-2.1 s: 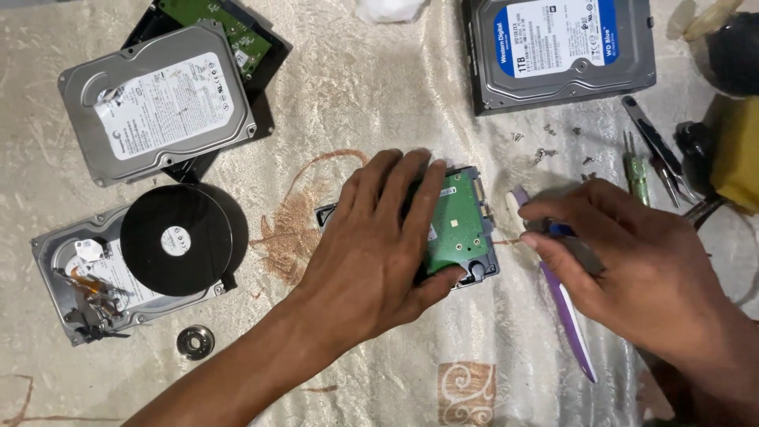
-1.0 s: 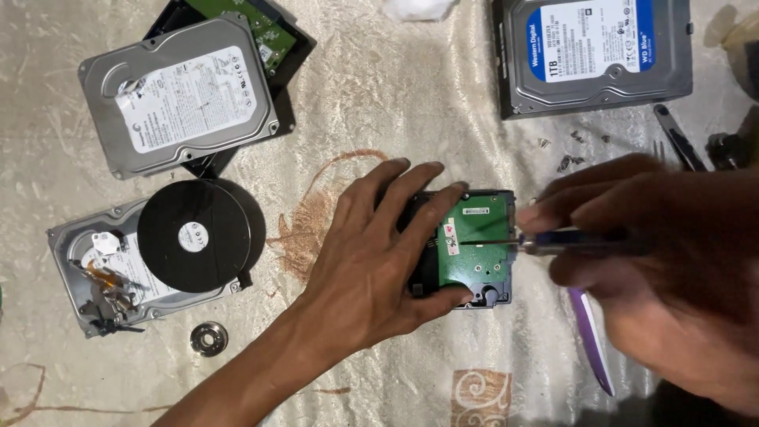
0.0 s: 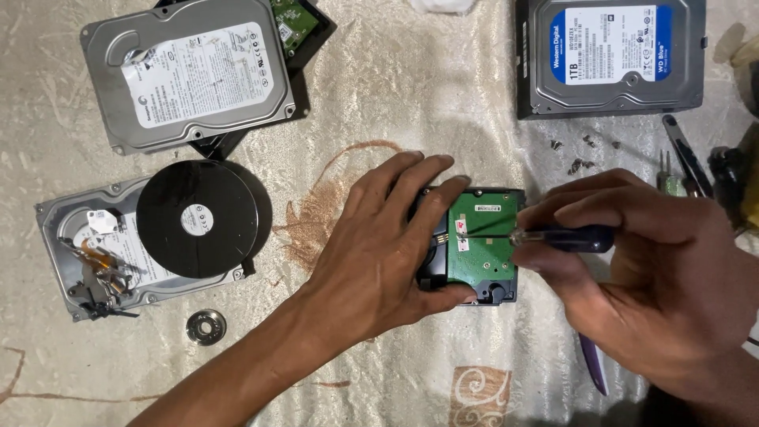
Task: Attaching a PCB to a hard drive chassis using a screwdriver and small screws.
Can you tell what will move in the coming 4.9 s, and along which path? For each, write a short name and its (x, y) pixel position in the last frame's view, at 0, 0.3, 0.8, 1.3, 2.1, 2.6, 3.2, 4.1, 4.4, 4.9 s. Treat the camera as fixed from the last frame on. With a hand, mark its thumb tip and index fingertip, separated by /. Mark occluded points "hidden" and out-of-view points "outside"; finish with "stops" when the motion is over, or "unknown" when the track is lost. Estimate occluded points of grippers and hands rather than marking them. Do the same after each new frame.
screwdriver with translucent dark blue handle: (546, 237) (551, 235) (543, 242) (526, 253) (528, 249) (523, 243) (505, 251) (503, 248) (501, 247) (500, 241)
left hand: (472, 300)/(462, 181) (472, 299)/(465, 185) (467, 299)/(465, 187) (461, 304)/(465, 188) (453, 289)/(470, 196) (451, 296)/(457, 184) (447, 292)/(455, 186) (454, 292)/(458, 192) (453, 293)/(456, 187) (462, 281)/(459, 192)
right hand: (514, 259)/(546, 237) (516, 261)/(562, 229) (514, 267)/(544, 242) (510, 274)/(506, 227) (505, 273)/(501, 232) (496, 256)/(501, 220) (486, 274)/(491, 231) (483, 265)/(483, 229) (483, 270)/(483, 228) (489, 264)/(490, 214)

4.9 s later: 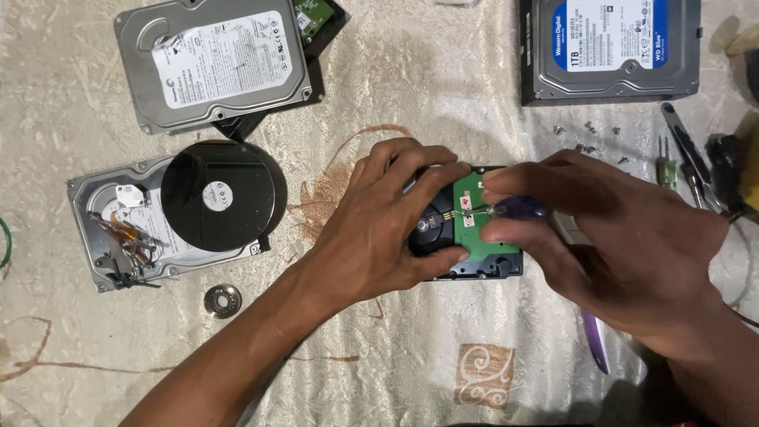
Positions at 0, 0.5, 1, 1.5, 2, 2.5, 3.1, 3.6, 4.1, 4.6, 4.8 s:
left hand: (469, 256)/(466, 170) (465, 276)/(458, 164) (460, 273)/(458, 167) (457, 259)/(469, 177) (456, 261)/(468, 179) (452, 260)/(468, 179) (459, 256)/(467, 181) stops

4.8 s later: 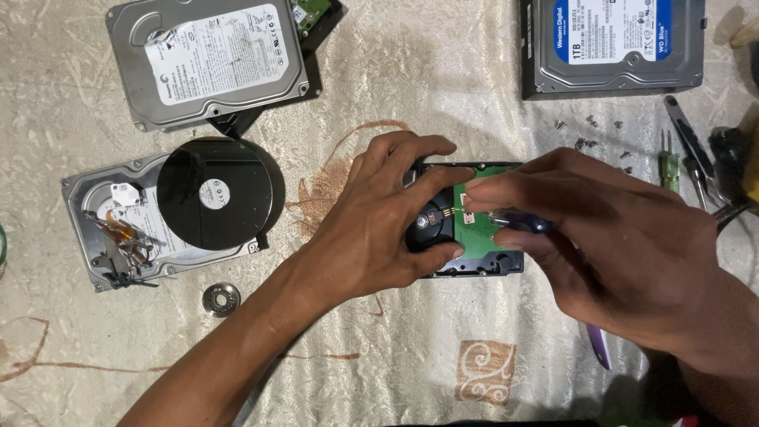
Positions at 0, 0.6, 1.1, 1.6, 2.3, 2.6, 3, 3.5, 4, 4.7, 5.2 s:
black hard drive with green circuit board: (435, 221) (436, 220) (436, 219) (435, 219) (436, 218) (437, 218) (438, 217) (435, 217) (438, 219) (449, 203) (442, 206)
screwdriver with translucent dark blue handle: (509, 218) (509, 217) (520, 216) (516, 218) (508, 225) (506, 220) (514, 222) (628, 235) (672, 235) (600, 175) (586, 168)
left hand: (461, 252)/(469, 175) (459, 253)/(467, 175) (457, 255)/(466, 175) (456, 255)/(465, 175) (453, 253)/(464, 176) (453, 254)/(461, 174) (453, 255)/(462, 176) (457, 253)/(466, 176) (441, 296)/(456, 145) (443, 252)/(463, 145) (446, 260)/(476, 175)
right hand: (493, 232)/(491, 190) (491, 254)/(499, 209) (487, 263)/(536, 189) (501, 262)/(527, 189) (502, 245)/(512, 213) (498, 247)/(512, 210) (498, 258)/(518, 208) (633, 278)/(630, 215) (614, 200)/(607, 160) (574, 190)/(571, 155) (539, 197)/(556, 159)

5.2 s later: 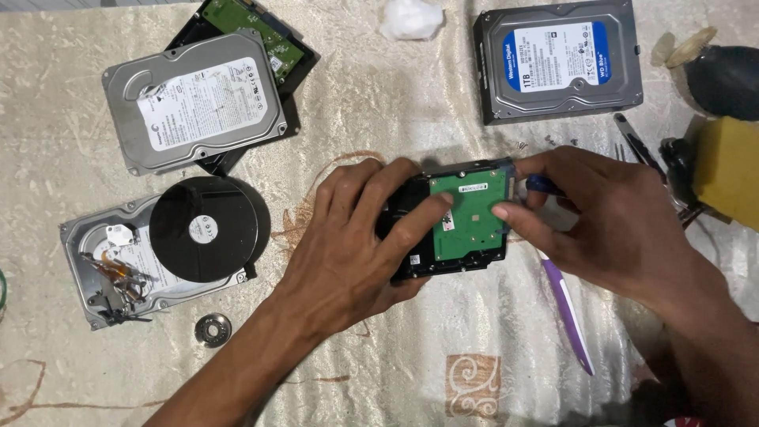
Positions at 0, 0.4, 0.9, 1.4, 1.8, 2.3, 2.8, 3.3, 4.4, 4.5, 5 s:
black hard drive with green circuit board: (420, 225) (403, 217) (390, 216) (398, 215) stops
screwdriver with translucent dark blue handle: (542, 184) (534, 171) (728, 147) (720, 136) (712, 140) (715, 137) (701, 138) (651, 150) (628, 160) (628, 161) (670, 191)
small metal screw: hidden hidden hidden hidden hidden hidden (539, 156) (444, 165) hidden hidden (442, 217)
left hand: (426, 277)/(439, 196) (412, 275)/(428, 200) (421, 302)/(435, 193) (523, 151)/(555, 147) (549, 153)/(563, 154) (551, 163)/(571, 148) (534, 162)/(541, 159) (442, 178)/(444, 164) (453, 225)/(457, 211) (453, 226)/(458, 212) (432, 216)/(439, 201)
right hand: (503, 212)/(515, 177) (502, 195)/(502, 152) (728, 141)/(749, 130) (725, 129)/(748, 114) (708, 134)/(734, 120) (718, 135)/(743, 114) (709, 130)/(736, 116) (652, 145)/(672, 125) (630, 158)/(641, 143) (629, 160)/(638, 144) (656, 179)/(639, 171)

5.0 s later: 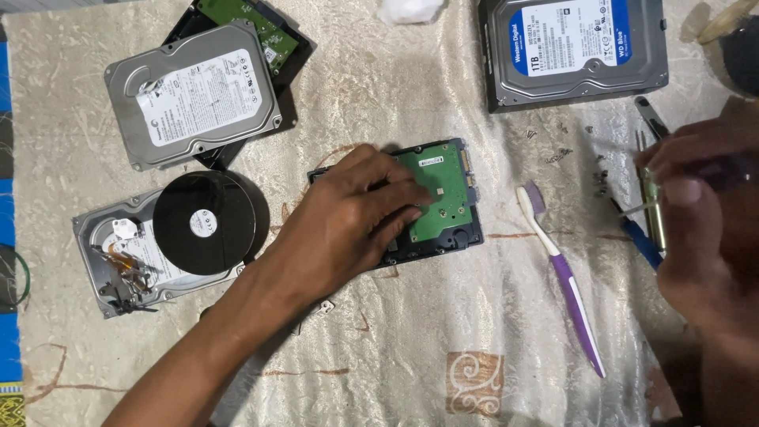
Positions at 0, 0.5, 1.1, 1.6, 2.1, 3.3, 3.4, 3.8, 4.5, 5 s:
black hard drive with green circuit board: (397, 208) (394, 209) (389, 209) (389, 209) (387, 209) (386, 209) stops
screwdriver with translucent dark blue handle: (688, 190) (491, 234) (480, 222) (494, 224) (483, 220) (473, 248) (469, 250) (477, 256) (476, 250) (508, 234)
left hand: (427, 215)/(434, 199) (413, 221)/(421, 190) (395, 219)/(417, 196) (395, 219)/(417, 195) (396, 222)/(416, 196) (398, 225)/(415, 200) stops
right hand: (671, 176)/(653, 167) (507, 216)/(433, 207) (493, 215)/(447, 208) (484, 226)/(447, 203) (451, 225)/(442, 211) (461, 212)/(450, 227) (463, 208)/(451, 232) (465, 227)/(443, 225) (480, 232)/(441, 238) (464, 239)/(456, 203)

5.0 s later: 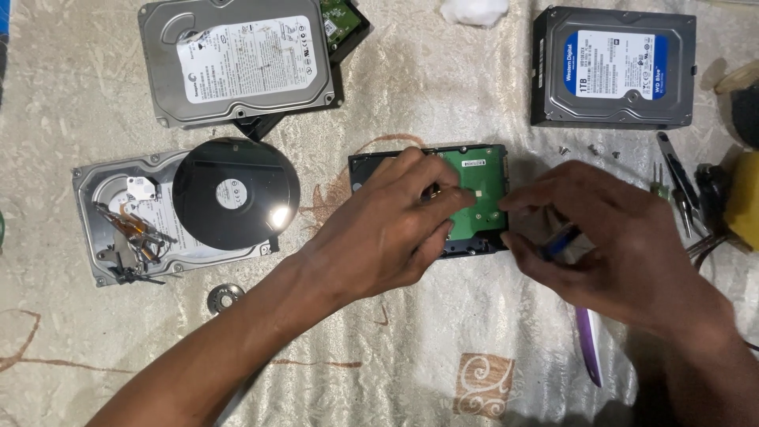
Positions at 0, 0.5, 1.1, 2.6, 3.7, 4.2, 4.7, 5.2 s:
black hard drive with green circuit board: (429, 204) (434, 202) (438, 203) (435, 204) (446, 209) stops
screwdriver with translucent dark blue handle: (561, 241) (635, 193) (622, 210) (549, 215) (568, 241) (571, 227) (579, 229) (563, 221)
left hand: (449, 223)/(473, 197) (457, 251)/(478, 213) (461, 235)/(482, 204) (458, 240)/(480, 211) (556, 253)/(562, 222) (577, 261)/(580, 207) (578, 245)/(567, 214) (566, 254)/(556, 211)
right hand: (510, 241)/(512, 205) (604, 203)/(589, 177) (579, 232)/(603, 201) (511, 231)/(533, 208) (512, 226)/(594, 221) (563, 250)/(594, 207) (577, 246)/(583, 197) (553, 273)/(581, 183)

